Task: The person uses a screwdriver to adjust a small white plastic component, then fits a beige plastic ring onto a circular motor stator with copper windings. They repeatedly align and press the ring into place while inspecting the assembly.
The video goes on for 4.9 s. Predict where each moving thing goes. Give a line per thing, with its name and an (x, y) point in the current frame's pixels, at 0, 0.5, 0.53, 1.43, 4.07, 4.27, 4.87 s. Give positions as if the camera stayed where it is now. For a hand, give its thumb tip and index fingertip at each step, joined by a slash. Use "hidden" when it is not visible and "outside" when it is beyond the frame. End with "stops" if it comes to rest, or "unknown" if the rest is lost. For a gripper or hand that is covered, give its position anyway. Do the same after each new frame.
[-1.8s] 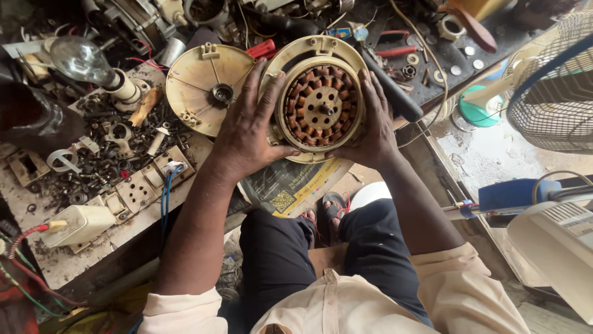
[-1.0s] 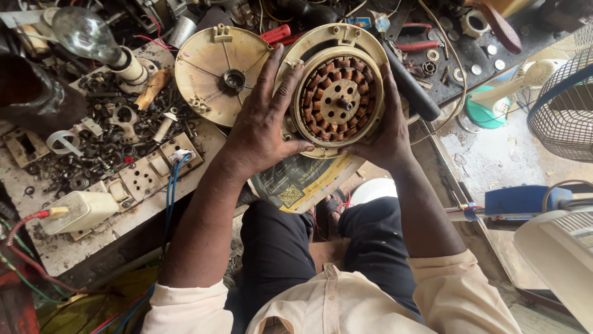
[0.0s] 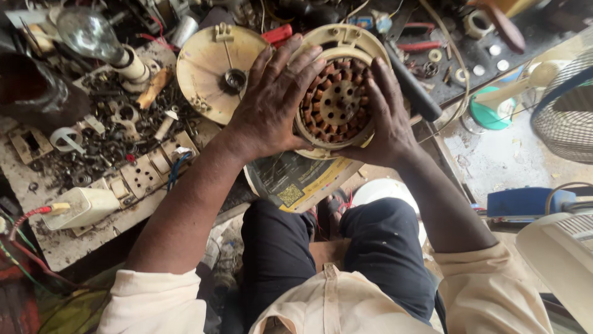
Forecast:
beige motor housing with copper-wound stator: (335, 98) (337, 97) (338, 97) (339, 97) hidden (318, 107) (335, 113)

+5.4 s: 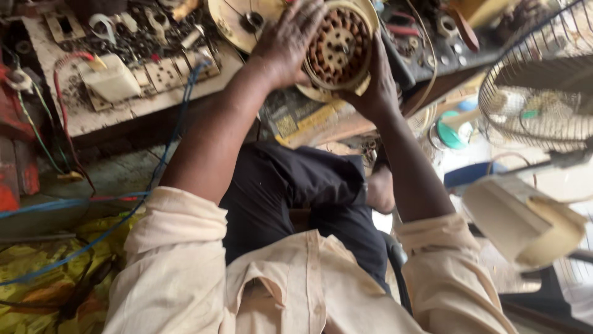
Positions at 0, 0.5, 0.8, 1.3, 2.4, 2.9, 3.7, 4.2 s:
beige motor housing with copper-wound stator: (335, 45) (318, 45) (318, 45) (323, 53) stops
left hand: (307, 83)/(323, 5) (291, 93)/(297, 9) (295, 96)/(295, 11) (301, 108)/(304, 21) (300, 104)/(302, 14) (304, 96)/(304, 15) (302, 96)/(303, 18) (304, 100)/(304, 23)
right hand: (335, 93)/(379, 34) (350, 61)/(363, 36) (355, 62)/(360, 41) (335, 97)/(361, 45) (331, 98)/(359, 37) (341, 91)/(356, 39) stops

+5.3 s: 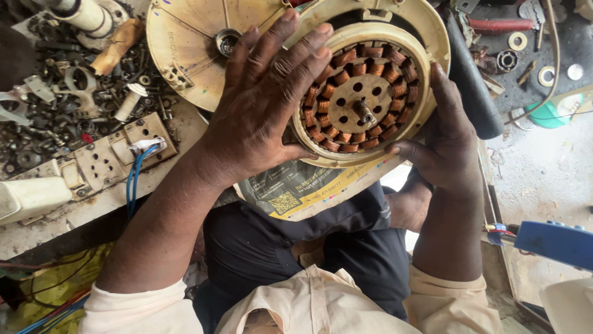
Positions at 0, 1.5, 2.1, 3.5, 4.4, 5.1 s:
left hand: (317, 157)/(323, 60) (327, 156)/(325, 46) stops

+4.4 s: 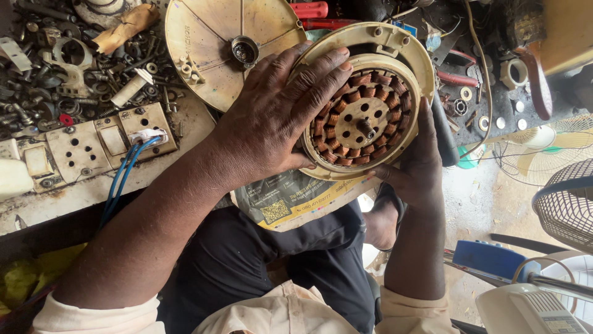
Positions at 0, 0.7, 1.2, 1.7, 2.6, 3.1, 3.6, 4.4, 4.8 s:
beige motor housing with copper-wound stator: (361, 111) (361, 110) (359, 112) (362, 120) (362, 127) (362, 126) (364, 129) stops
left hand: (316, 172)/(346, 70) (316, 169)/(346, 69) (321, 170)/(347, 74) (322, 173)/(345, 83) (313, 179)/(333, 90) (313, 176)/(331, 93) (312, 179)/(331, 98) (319, 184)/(340, 102) (323, 184)/(340, 105)
right hand: (368, 174)/(420, 99) (369, 172)/(422, 101) (367, 175)/(422, 103) (367, 176)/(424, 108) (370, 183)/(427, 114) (369, 183)/(429, 115) (366, 185)/(430, 113) stops

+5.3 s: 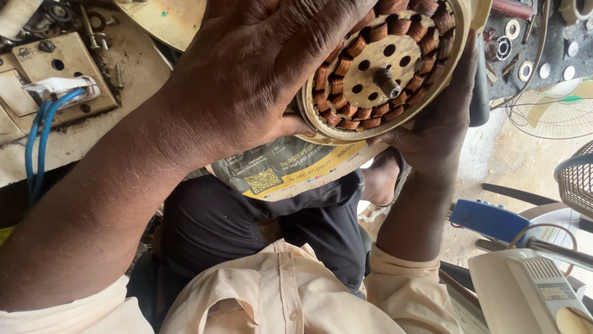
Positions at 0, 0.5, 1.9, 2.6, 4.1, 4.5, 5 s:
beige motor housing with copper-wound stator: (384, 62) (384, 62) (385, 67) (390, 44) (392, 51) stops
left hand: (318, 138)/(358, 10) (321, 135)/(357, 11) (320, 137)/(358, 8) (314, 114)/outside (315, 119)/outside stops
right hand: (372, 136)/(467, 45) (374, 139)/(469, 48) (380, 144)/(471, 57) (375, 125)/(477, 33) (375, 128)/(466, 36) stops

